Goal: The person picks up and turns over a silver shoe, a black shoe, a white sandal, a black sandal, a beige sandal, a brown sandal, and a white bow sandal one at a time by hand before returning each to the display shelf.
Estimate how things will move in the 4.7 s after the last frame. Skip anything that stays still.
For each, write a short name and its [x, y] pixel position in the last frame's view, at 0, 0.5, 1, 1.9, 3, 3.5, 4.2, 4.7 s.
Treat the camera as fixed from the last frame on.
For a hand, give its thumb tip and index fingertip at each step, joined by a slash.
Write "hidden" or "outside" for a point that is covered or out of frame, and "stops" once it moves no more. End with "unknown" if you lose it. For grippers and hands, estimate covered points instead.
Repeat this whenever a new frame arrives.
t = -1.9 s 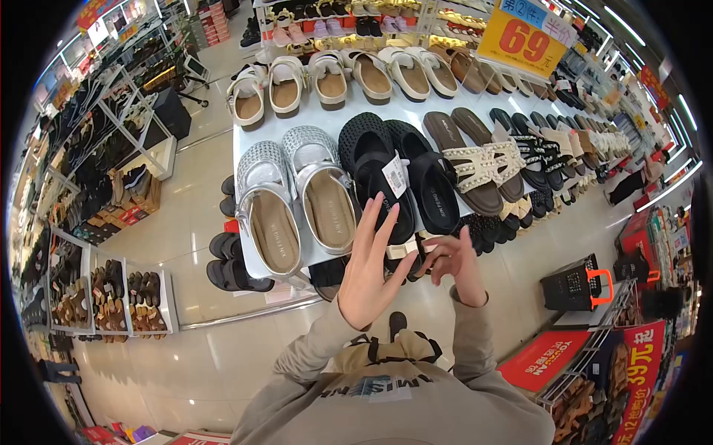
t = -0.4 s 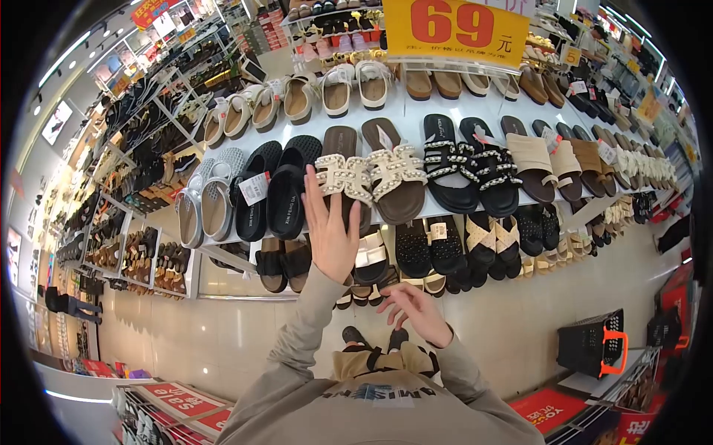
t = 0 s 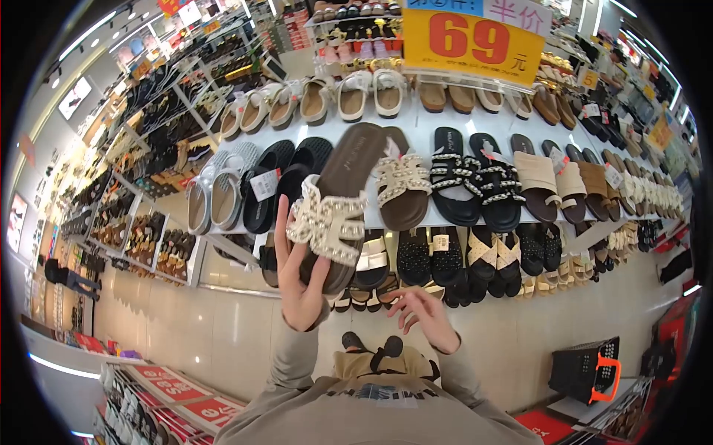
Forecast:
white pearl-studded sandal: [338, 207] [363, 297] [343, 291] [385, 291] [406, 218] [410, 185] [398, 186] [398, 186]
white pearl-studded sandal with price tag: [401, 180] [401, 180] [401, 180] [401, 180] [318, 231] [304, 252] [276, 306] [241, 270]
left hand: [327, 257]/[324, 221] [287, 313]/[323, 294] [266, 264]/[295, 237] [319, 236]/[365, 233] [295, 278]/[291, 256] [242, 303]/[240, 279] [212, 282]/[229, 278] [181, 263]/[221, 251]
right hand: [411, 296]/[396, 295] [446, 259]/[420, 255] [400, 305]/[388, 307] [435, 324]/[423, 316] [412, 284]/[418, 264] [422, 229]/[420, 218] [326, 316]/[327, 308] [240, 333]/[253, 314]

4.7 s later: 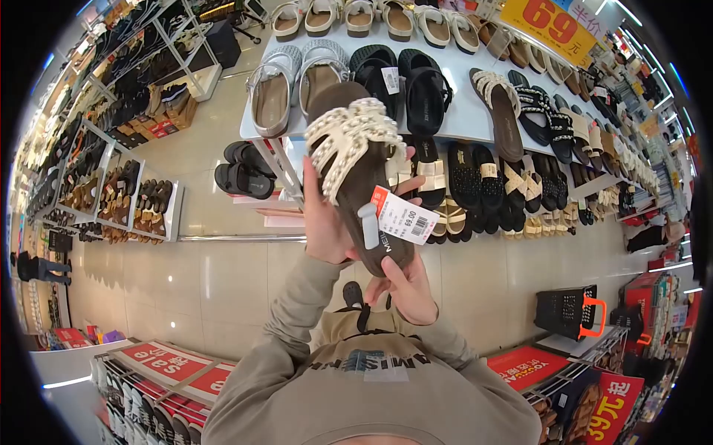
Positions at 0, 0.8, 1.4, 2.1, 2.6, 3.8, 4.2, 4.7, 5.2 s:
white pearl-studded sandal with price tag: [359, 176] [468, 245] [509, 259] [476, 132] [468, 117] [467, 87] stops
left hand: [304, 156]/[385, 137] [485, 204]/[482, 190] [532, 238]/[524, 214] [512, 195]/[499, 153] [493, 169]/[496, 141] [483, 125]/[482, 105] [531, 156]/[535, 138] [563, 142]/[559, 123] [565, 131]/[560, 107]
right hand: [390, 255]/[384, 231] [486, 303]/[477, 291] [530, 302]/[518, 300] [497, 172]/[478, 170] [509, 158]/[490, 164] [520, 136]/[523, 129] [558, 161]/[556, 154] [569, 166]/[564, 164] [576, 194]/[567, 190]

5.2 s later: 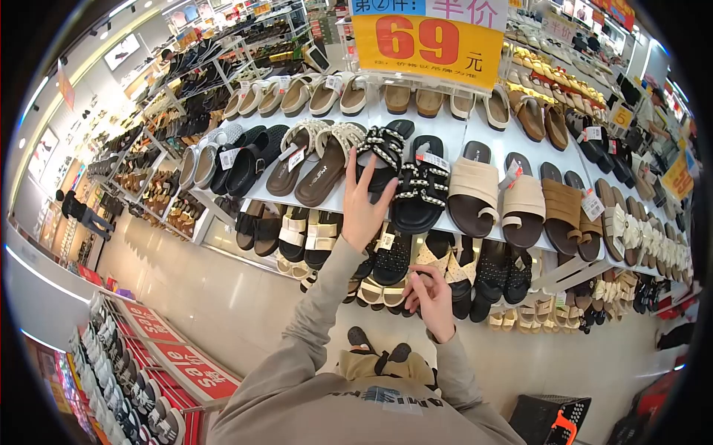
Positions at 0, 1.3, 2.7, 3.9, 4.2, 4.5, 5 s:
black sandal with braided straps: [384, 152] [374, 198] [410, 282] [468, 288] [456, 289] [431, 259] [424, 170]
black sandal with braided straps and price tag: [421, 185] [421, 185] [421, 185] [428, 179] [403, 183] [341, 208] [311, 223]
left hand: [396, 185]/[376, 154] [323, 255]/[312, 203] [376, 229]/[411, 210] [444, 214]/[419, 162] [418, 216]/[384, 163] [335, 248]/[291, 194] [263, 259]/[259, 202]
right hand: [418, 276]/[413, 270] [470, 293]/[453, 285] [434, 330]/[430, 324] [477, 330]/[473, 317] [465, 331]/[461, 320] [436, 303]/[434, 290] [412, 199]/[415, 187]

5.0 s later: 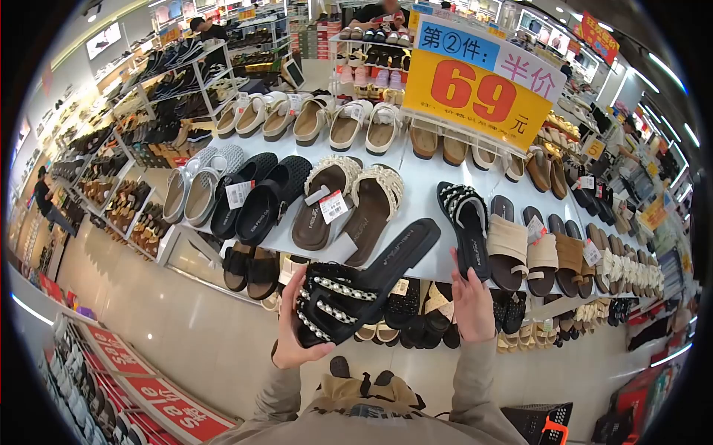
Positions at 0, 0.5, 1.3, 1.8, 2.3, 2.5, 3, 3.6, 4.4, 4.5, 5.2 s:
black sandal with braided straps and price tag: [359, 287] [371, 333] [517, 388] [546, 397] [527, 393] [523, 391] [508, 387] [431, 307] [415, 255] [417, 256] [422, 254]
left hand: [335, 346]/[303, 267] [338, 373]/[357, 311] [480, 384]/[469, 349] [523, 390]/[504, 360] [476, 372]/[503, 348] [481, 377]/[490, 342] [463, 370]/[484, 339] [403, 297]/[391, 267] [401, 333]/[390, 277] [399, 328]/[389, 276] [406, 303]/[400, 263]
right hand: [477, 267]/[470, 251] [492, 316]/[437, 299] [516, 401]/[522, 367] [534, 410]/[541, 379] [521, 401]/[518, 384] [523, 391]/[510, 392] [512, 395]/[502, 394] [448, 359]/[436, 353] [408, 317]/[407, 304] [411, 320]/[407, 308] [418, 306]/[410, 302]

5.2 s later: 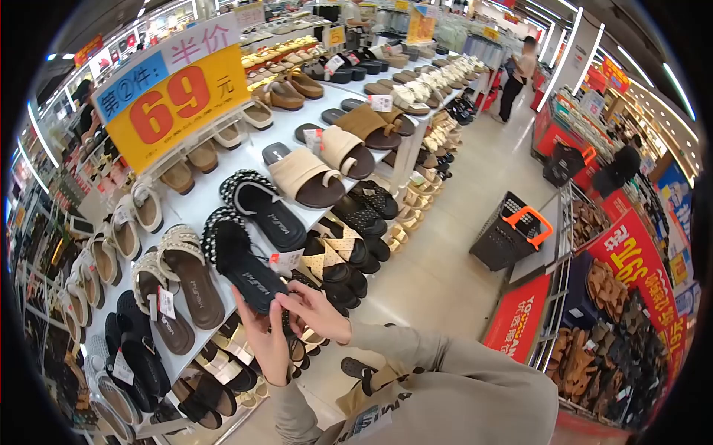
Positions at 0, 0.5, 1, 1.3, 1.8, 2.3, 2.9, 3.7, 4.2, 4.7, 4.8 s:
black sandal with braided straps and price tag: [243, 261] [238, 254] [234, 250] [232, 248] stops
beige toe-loop sandal: [303, 176] [303, 176] [303, 176] [303, 176] [303, 176] [303, 176] [356, 184] [425, 205] [438, 189] [429, 180] [430, 178]
left hand: [275, 305]/[239, 285] [263, 294]/[234, 279] [251, 290]/[227, 275] [265, 287]/[238, 271] [297, 285]/[282, 271] [337, 180]/[321, 176] [393, 200]/[374, 188] [423, 222]/[400, 215] [430, 199]/[415, 192] [417, 187]/[402, 179] [417, 185]/[403, 176]
right hand: [284, 295]/[280, 298] [273, 290]/[276, 296] [261, 286]/[264, 286] [290, 305]/[285, 313] [351, 257]/[345, 265] [422, 217]/[417, 227] [428, 174]/[418, 188] [429, 170]/[425, 176] [439, 148]/[435, 160] stops

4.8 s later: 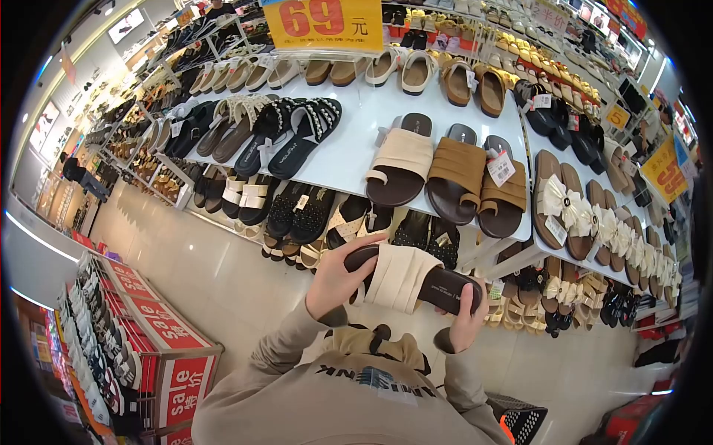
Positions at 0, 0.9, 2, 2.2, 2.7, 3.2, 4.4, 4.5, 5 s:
beige toe-loop sandal: [412, 279] [424, 280] [394, 164] stops
beige toe-loop sandal with price tag: [401, 160] [367, 163] [327, 250] [335, 244] [348, 237] [347, 233] [302, 198] [304, 200] [311, 236]
left hand: [379, 260]/[385, 238] [349, 181]/[351, 161] [282, 238]/[276, 233] [287, 222]/[283, 212] [330, 192]/[324, 160] [322, 198]/[326, 159] [267, 160]/[287, 152] [276, 169]/[283, 147] [266, 207]/[288, 181]
right hand: [473, 284]/[460, 281] [482, 318]/[458, 306] [398, 205]/[354, 215] [471, 244]/[392, 242] [349, 309]/[371, 274] [339, 311]/[363, 279] [303, 249]/[302, 266] [307, 239]/[300, 264] [307, 266]/[293, 272]

